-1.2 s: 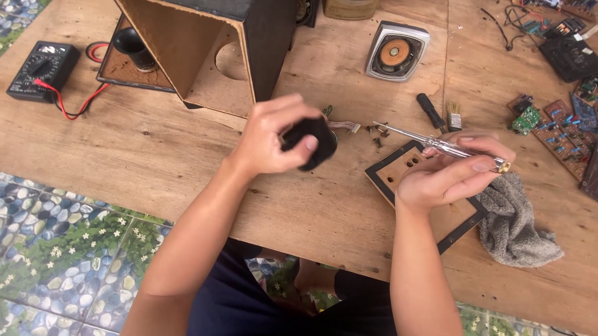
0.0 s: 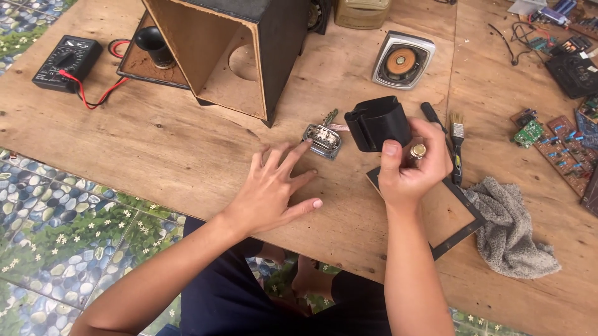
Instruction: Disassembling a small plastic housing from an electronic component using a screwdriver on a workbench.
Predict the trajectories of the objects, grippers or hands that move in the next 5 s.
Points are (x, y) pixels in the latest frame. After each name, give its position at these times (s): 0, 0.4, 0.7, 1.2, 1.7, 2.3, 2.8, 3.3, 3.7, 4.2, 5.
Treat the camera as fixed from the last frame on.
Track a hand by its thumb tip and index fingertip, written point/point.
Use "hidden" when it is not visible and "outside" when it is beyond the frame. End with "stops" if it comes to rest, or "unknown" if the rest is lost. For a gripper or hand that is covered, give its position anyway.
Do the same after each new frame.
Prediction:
black plastic housing: (378, 124) (393, 122) (373, 125) (353, 138) (330, 153) (331, 141) (328, 133) (327, 130) (322, 127) (309, 123) (322, 124)
clear-handled tester screwdriver: (417, 152) (430, 155) (409, 151) (381, 142) (408, 147) (402, 144) (415, 146) (405, 146) (385, 136) (435, 140) (399, 131)
right hand: (391, 142)/(406, 126) (410, 142)/(423, 127) (387, 143)/(402, 122) (364, 138)/(375, 127) (399, 130)/(395, 142) (394, 128)/(388, 140) (412, 138)/(390, 137) (461, 149)/(424, 138) (394, 133)/(385, 136) (473, 153)/(452, 141) (433, 141)/(431, 122)

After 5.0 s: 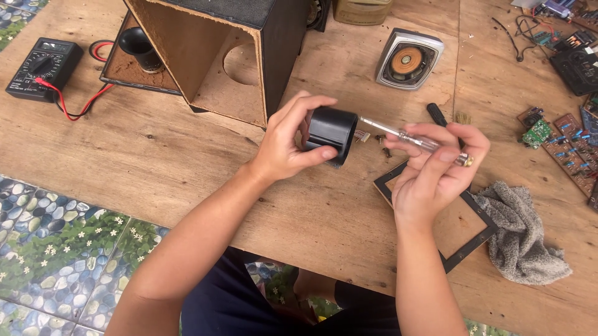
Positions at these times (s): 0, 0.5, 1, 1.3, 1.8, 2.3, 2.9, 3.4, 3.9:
black plastic housing: (331, 133) (329, 121) (331, 123) (328, 122) (334, 128) (340, 128) (377, 120) (376, 116) (390, 117)
clear-handled tester screwdriver: (417, 141) (396, 133) (398, 136) (433, 137) (438, 135) (424, 134) (399, 146) (400, 143) (416, 143)
left hand: (337, 151)/(335, 99) (337, 136)/(338, 109) (331, 131)/(335, 114) (322, 135)/(328, 111) (326, 132)/(333, 100) (334, 133)/(338, 111) (359, 168)/(361, 115) unknown
right hand: (457, 154)/(451, 131) (425, 126)/(441, 119) (428, 125)/(441, 128) (462, 129)/(470, 138) (460, 126)/(482, 126) (414, 128)/(416, 116) (373, 133)/(382, 120) (377, 127)/(388, 115) (385, 130)/(395, 120)

